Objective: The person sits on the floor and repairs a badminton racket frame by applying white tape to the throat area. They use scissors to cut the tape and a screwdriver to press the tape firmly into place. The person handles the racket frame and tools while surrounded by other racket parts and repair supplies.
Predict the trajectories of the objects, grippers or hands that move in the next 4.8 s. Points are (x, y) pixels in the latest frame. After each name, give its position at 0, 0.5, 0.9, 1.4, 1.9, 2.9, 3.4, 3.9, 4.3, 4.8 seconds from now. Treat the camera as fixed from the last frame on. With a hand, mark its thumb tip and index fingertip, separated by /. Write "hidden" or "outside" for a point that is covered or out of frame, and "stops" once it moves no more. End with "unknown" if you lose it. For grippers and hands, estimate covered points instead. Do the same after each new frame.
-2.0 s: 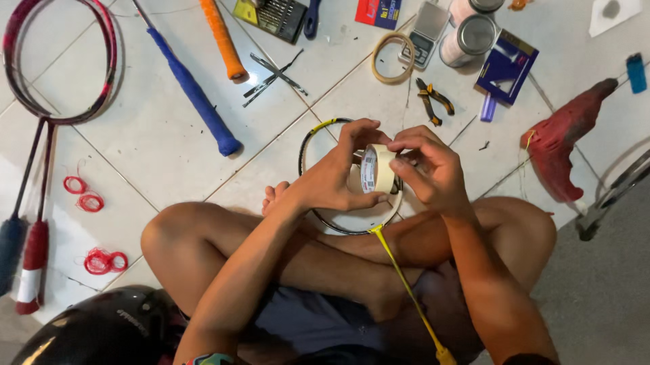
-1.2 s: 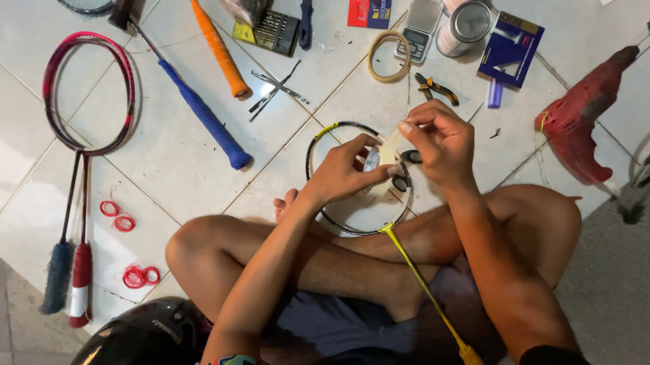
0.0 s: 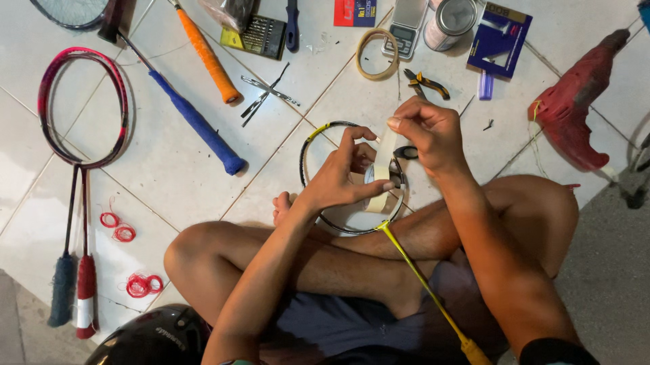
roll of white masking tape: (378, 187) (377, 190) (373, 193) (352, 178) (337, 175) (351, 195) (351, 197) (334, 181) (303, 165) (275, 150)
strip of white tape: (387, 145) (384, 155) (383, 159) (350, 138) (333, 134) (357, 150) (357, 151) hidden hidden hidden
black-handled scissors: (399, 160) (399, 160) (399, 160) (399, 160) (404, 155) (402, 175) (401, 176) (413, 162) (398, 136) (373, 150)
left hand: (386, 186)/(370, 140) (392, 195)/(388, 138) (392, 199)/(397, 140) (366, 179)/(355, 112) (355, 179)/(334, 101) (364, 202)/(367, 130) (365, 202)/(368, 132) (345, 181)/(338, 112) (292, 145)/(272, 97) (331, 143)/(339, 135)
right hand: (389, 121)/(395, 125) (386, 124)/(391, 128) (393, 129)/(394, 131) (409, 168)/(415, 153) (416, 170)/(428, 160) (428, 190)/(452, 176) (427, 189)/(447, 184) (426, 181)/(426, 176) (417, 148)/(428, 143) (380, 122)/(382, 113)

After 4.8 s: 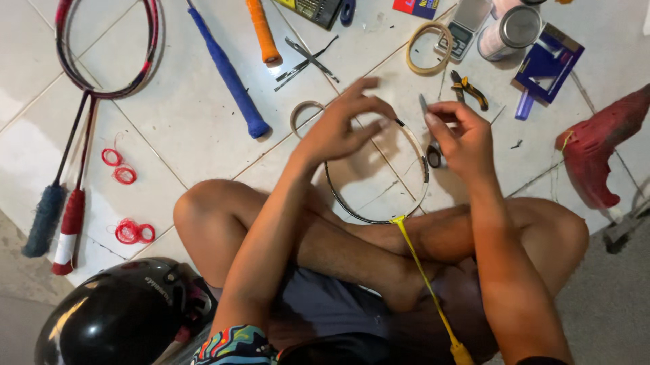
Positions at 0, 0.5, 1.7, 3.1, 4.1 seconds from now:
black and yellow badminton racket: (399, 220) (399, 220) (480, 222) (467, 347) (456, 354)
strip of white tape: hidden (420, 125) (457, 253) (432, 184) (423, 173)
left hand: (384, 125)/(395, 119) (397, 145)/(413, 138) (367, 106)/(367, 95) (412, 160)/(422, 139) (415, 168)/(421, 142)
right hand: (428, 117)/(431, 108) (438, 110)/(437, 107) (459, 252)/(472, 249) (434, 172)/(441, 155) (430, 157)/(429, 159)

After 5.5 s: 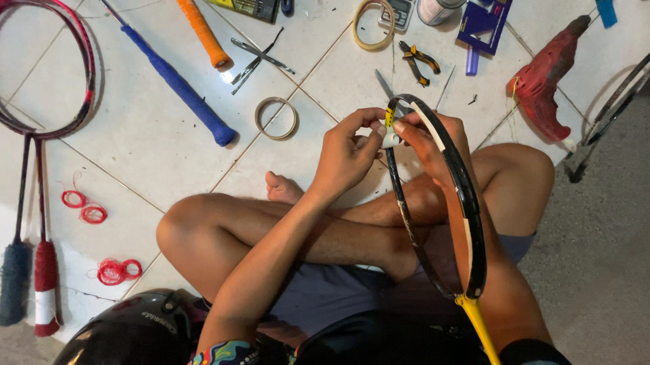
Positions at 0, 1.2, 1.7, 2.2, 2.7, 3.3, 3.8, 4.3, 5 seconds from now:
left hand: (379, 130)/(385, 114) (379, 133)/(386, 112) (391, 149)/(391, 112) (385, 133)/(389, 112) (387, 141)/(387, 116) (402, 172)/(391, 113) (400, 172)/(391, 111) (386, 138)/(390, 112) (385, 135)/(387, 116)

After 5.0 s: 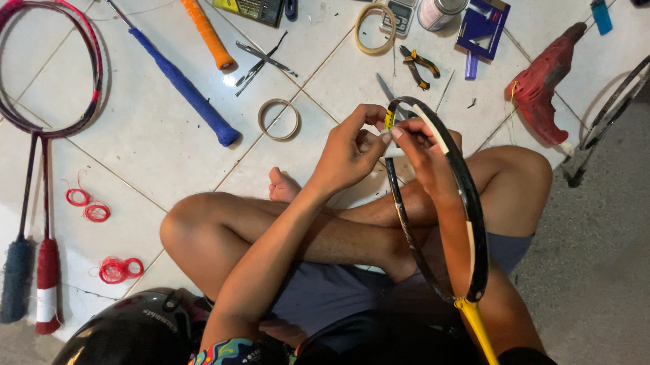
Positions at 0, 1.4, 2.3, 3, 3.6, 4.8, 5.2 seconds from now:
black and yellow badminton racket: (466, 305) (469, 307) (467, 308) (470, 311) (478, 309) (474, 311) (450, 274)
strip of white tape: (393, 149) (390, 149) (387, 149) (386, 152) (390, 150) (388, 156) (381, 137)
left hand: (386, 135)/(388, 117) (384, 133)/(386, 116) (389, 134)/(386, 119) (387, 134)/(382, 124) (394, 138)/(389, 125) (390, 147)/(386, 140) (384, 125)/(379, 116)
right hand: (391, 128)/(394, 126) (401, 148)/(394, 163) (380, 155)/(390, 164) (381, 147)/(384, 164) (389, 147)/(392, 165) (386, 159)/(389, 173) (430, 106)/(444, 120)

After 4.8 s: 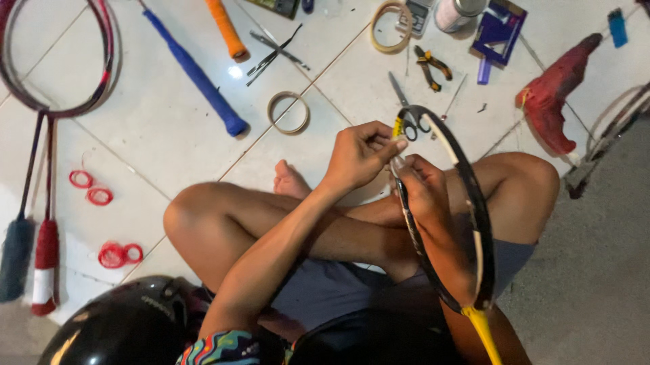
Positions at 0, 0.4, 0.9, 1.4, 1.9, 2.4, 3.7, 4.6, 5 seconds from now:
black and yellow badminton racket: (475, 315) (453, 277) (466, 262) (481, 265) (482, 266) (484, 269) (495, 292) stops
strip of white tape: (397, 156) (391, 136) (383, 116) (378, 112) (377, 111) (377, 110) (397, 136) stops
thin screwdriver: (453, 101) (458, 98) (474, 87) (460, 124) (428, 133) (426, 138) (415, 109) (421, 109) (426, 106)
left hand: (400, 147)/(396, 140) (396, 124)/(391, 115) (392, 122)/(384, 97) (387, 121)/(375, 90) (385, 123)/(374, 85) (386, 122)/(372, 85) (405, 143)/(395, 127) (408, 147)/(399, 119) (407, 147)/(399, 118)
right hand: (395, 159)/(398, 173) (441, 109)/(453, 124) (471, 94)/(474, 91) (495, 144)/(494, 123) (465, 163)/(461, 147) (450, 180)/(455, 159) (394, 117)/(404, 115) stops

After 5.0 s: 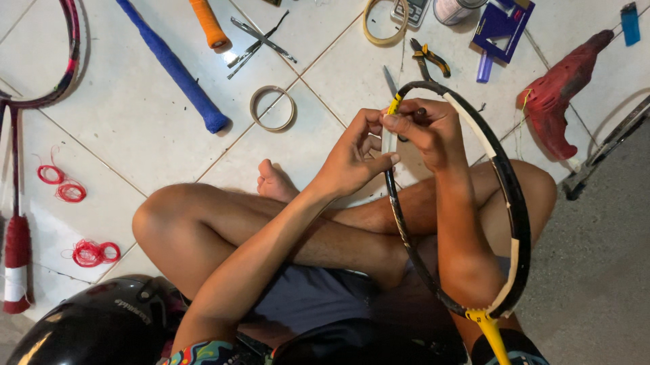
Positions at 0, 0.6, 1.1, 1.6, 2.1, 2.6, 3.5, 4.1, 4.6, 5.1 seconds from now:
strip of white tape: (389, 141) (391, 138) (381, 122) (379, 120) (382, 130) (380, 134) (379, 138) (385, 143) (381, 134) (377, 136)
thin screwdriver: (413, 116) (420, 120) (428, 125) (417, 137) (416, 138) (398, 148) (391, 146) (385, 149) (397, 146) (398, 147)
left hand: (396, 152)/(389, 121) (399, 154)/(394, 121) (394, 143)/(380, 95) (387, 135)/(377, 94) (391, 133)/(381, 102) (382, 123)/(377, 101) (379, 119)/(380, 96) (385, 125)/(386, 102) (386, 123)/(381, 91) (378, 121)/(384, 96)
right hand: (379, 118)/(392, 115) (393, 122)/(389, 95) (528, 228)/(472, 206) (497, 216)/(455, 214) (493, 220)/(453, 215) (460, 249)/(430, 228) (446, 240)/(423, 221) (456, 252)/(414, 221) (454, 255)/(426, 233) (454, 252)/(426, 233)

